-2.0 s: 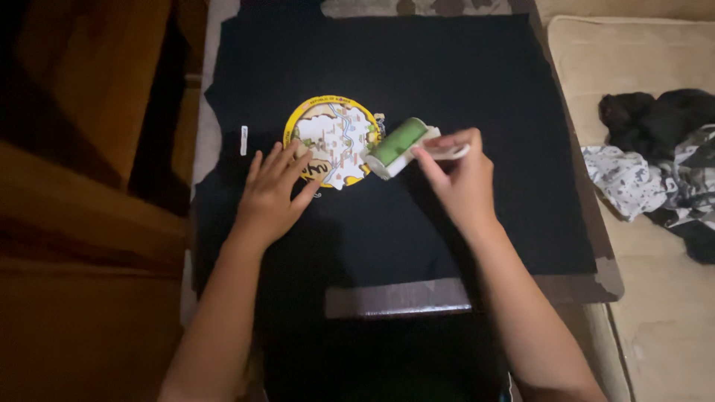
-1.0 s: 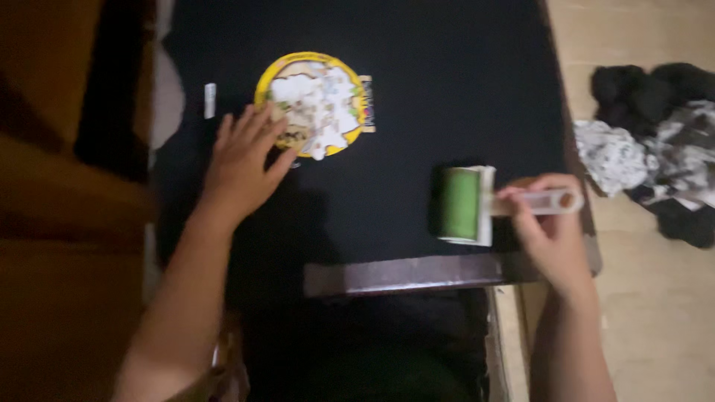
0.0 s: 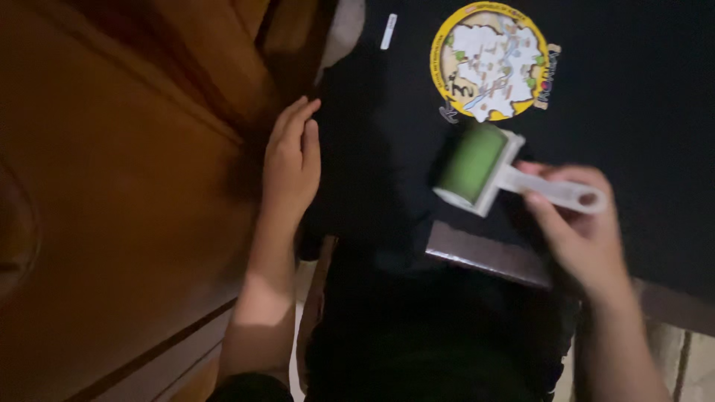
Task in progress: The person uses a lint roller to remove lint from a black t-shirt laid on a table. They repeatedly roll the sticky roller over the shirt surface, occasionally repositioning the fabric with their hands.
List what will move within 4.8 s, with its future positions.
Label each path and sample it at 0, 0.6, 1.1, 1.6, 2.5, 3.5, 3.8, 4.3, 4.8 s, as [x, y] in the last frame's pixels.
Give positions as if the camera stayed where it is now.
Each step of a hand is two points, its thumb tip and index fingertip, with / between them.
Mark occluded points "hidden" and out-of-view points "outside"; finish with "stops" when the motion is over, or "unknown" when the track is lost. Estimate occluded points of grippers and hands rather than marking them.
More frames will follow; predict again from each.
green lint roller with white handle: [492, 173] [396, 117] [546, 195] [462, 160] [517, 189] [559, 213] [569, 220] [516, 204] [387, 170]
left hand: [312, 121]/[316, 100] [306, 116]/[296, 100] [396, 185]/[372, 142] [394, 198]/[359, 138] [384, 140]/[381, 138] [396, 149]/[393, 145] [399, 147]/[395, 146] [373, 133]/[370, 135] [320, 158]/[303, 142]
right hand: [532, 197]/[550, 179] [429, 134]/[442, 114] [588, 214]/[603, 199] [503, 171]/[514, 157] [557, 196]/[573, 187] [600, 224]/[620, 224] [611, 233]/[630, 235] [557, 215]/[573, 207] [422, 183]/[434, 167]

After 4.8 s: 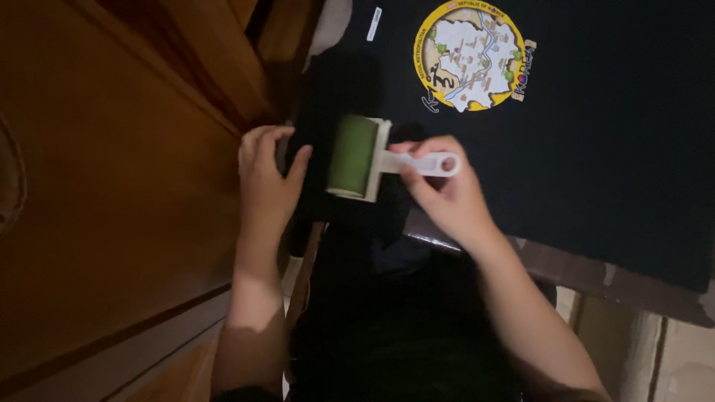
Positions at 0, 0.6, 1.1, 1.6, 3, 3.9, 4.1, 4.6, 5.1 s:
green lint roller with white handle: [372, 160] [532, 193] [558, 150] [539, 143] [539, 143] [539, 143] [539, 143] [534, 115] [537, 177]
black t-shirt with round yellow print: [531, 87] [531, 87] [531, 87] [531, 87] [554, 79] [555, 76] [548, 55] stops
left hand: [305, 150]/[288, 133] [364, 147]/[362, 125] [440, 116]/[441, 90] [467, 60]/[459, 32] outside [400, 183]/[368, 127] [401, 190]/[367, 132] [395, 199]/[363, 145] [376, 196]/[350, 152]
right hand: [407, 173]/[418, 156] [573, 201]/[594, 187] [591, 183]/[614, 177] [572, 212]/[582, 179] [648, 9]/[671, 1] [645, 225]/[694, 197] [620, 221]/[673, 191] [544, 164]/[565, 136] [574, 198]/[607, 186]

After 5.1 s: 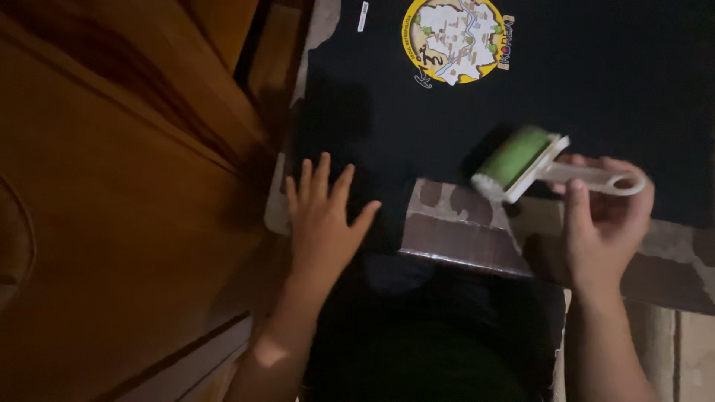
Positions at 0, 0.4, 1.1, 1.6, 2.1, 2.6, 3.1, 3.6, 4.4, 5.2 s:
green lint roller with white handle: [533, 166] [458, 127] [452, 115] [445, 196] [366, 174] [423, 213] [447, 195] [433, 111] [500, 179] [511, 158]
left hand: [378, 206]/[348, 166] [377, 213]/[350, 172] [383, 219]/[348, 172] [324, 203]/[311, 180] [274, 197]/[267, 183] [271, 192]/[266, 176] [330, 193]/[328, 179] [397, 209]/[394, 197] [401, 190]/[397, 178] [419, 182]/[404, 150]
right hand: [572, 182]/[602, 166] [486, 151]/[506, 132] [491, 126]/[510, 114] [484, 226]/[504, 206] [401, 199]/[417, 182] [463, 232]/[476, 213] [491, 221]/[512, 204] [464, 133]/[484, 115] [530, 205]/[557, 190] [534, 188]/[564, 175]

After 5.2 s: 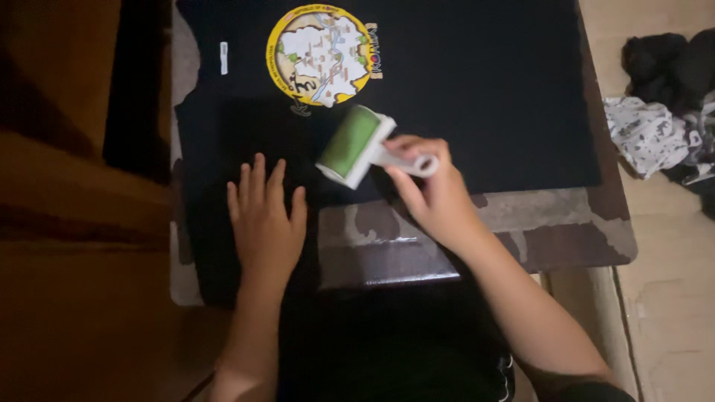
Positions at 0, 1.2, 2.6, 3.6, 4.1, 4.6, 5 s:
green lint roller with white handle: [363, 150] [434, 167] [544, 150] [534, 122] [541, 147] [544, 85] [560, 180]
left hand: [299, 190]/[278, 162] [320, 187]/[299, 156] [339, 201]/[321, 157] [391, 204]/[370, 154] stops
right hand: [394, 172]/[413, 154] [448, 197]/[476, 183] [556, 178]/[586, 173] [544, 145]/[569, 148] [554, 172]/[580, 174] [561, 105]/[587, 108] [578, 211]/[606, 222]

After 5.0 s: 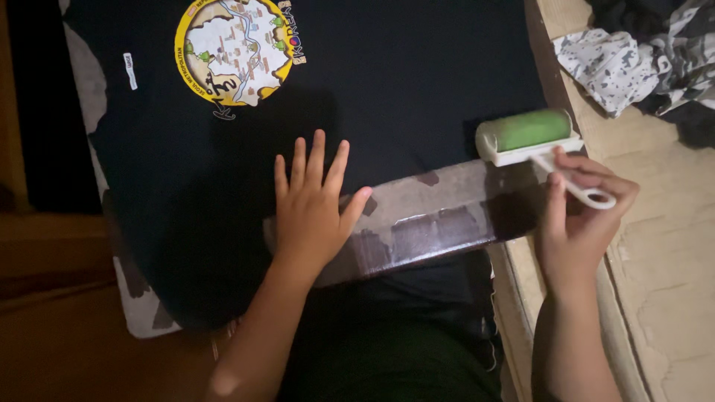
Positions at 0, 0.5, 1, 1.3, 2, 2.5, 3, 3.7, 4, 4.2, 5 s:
green lint roller with white handle: [534, 143] [391, 87] [445, 158] [453, 153] [432, 72] [495, 115] outside [523, 134] [500, 63] [489, 79] [428, 208]
left hand: [368, 191]/[342, 144] [347, 179]/[342, 161] [342, 174]/[336, 156] [343, 175]/[338, 150] [347, 180]/[338, 155] [344, 175]/[333, 150] [349, 177]/[337, 152] [345, 176]/[334, 151] [346, 176]/[337, 152] [347, 181]/[341, 158] [264, 252]/[249, 218]
right hand: [556, 173]/[584, 180] [413, 105]/[437, 92] [465, 189]/[495, 181] [471, 186]/[500, 178] [455, 94]/[485, 76] [511, 140]/[540, 127] [500, 7]/[528, 1] [545, 163]/[573, 165] [532, 79]/[559, 75] [534, 87]/[567, 75] [465, 200]/[474, 174]

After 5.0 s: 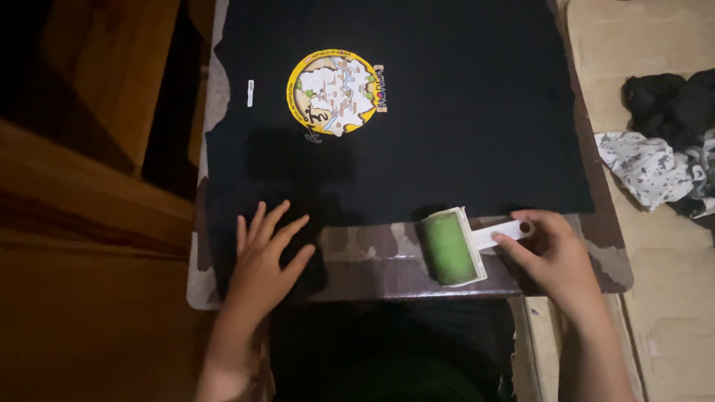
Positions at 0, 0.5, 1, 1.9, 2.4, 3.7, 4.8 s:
black t-shirt with round yellow print: [391, 95] [390, 96] [388, 87] [387, 79] [395, 81] [388, 82] [390, 86]
left hand: [312, 251]/[305, 219] [296, 216]/[299, 201] [287, 156]/[277, 150] [246, 200]/[250, 168] [243, 200]/[239, 181] [234, 127]/[184, 72] [245, 53]/[232, 29]
right hand: [502, 240]/[513, 219] [551, 207]/[540, 192] [531, 198]/[534, 175] [575, 156]/[578, 155] [567, 173]/[574, 157] [578, 106]/[584, 102] [554, 127]/[554, 109]

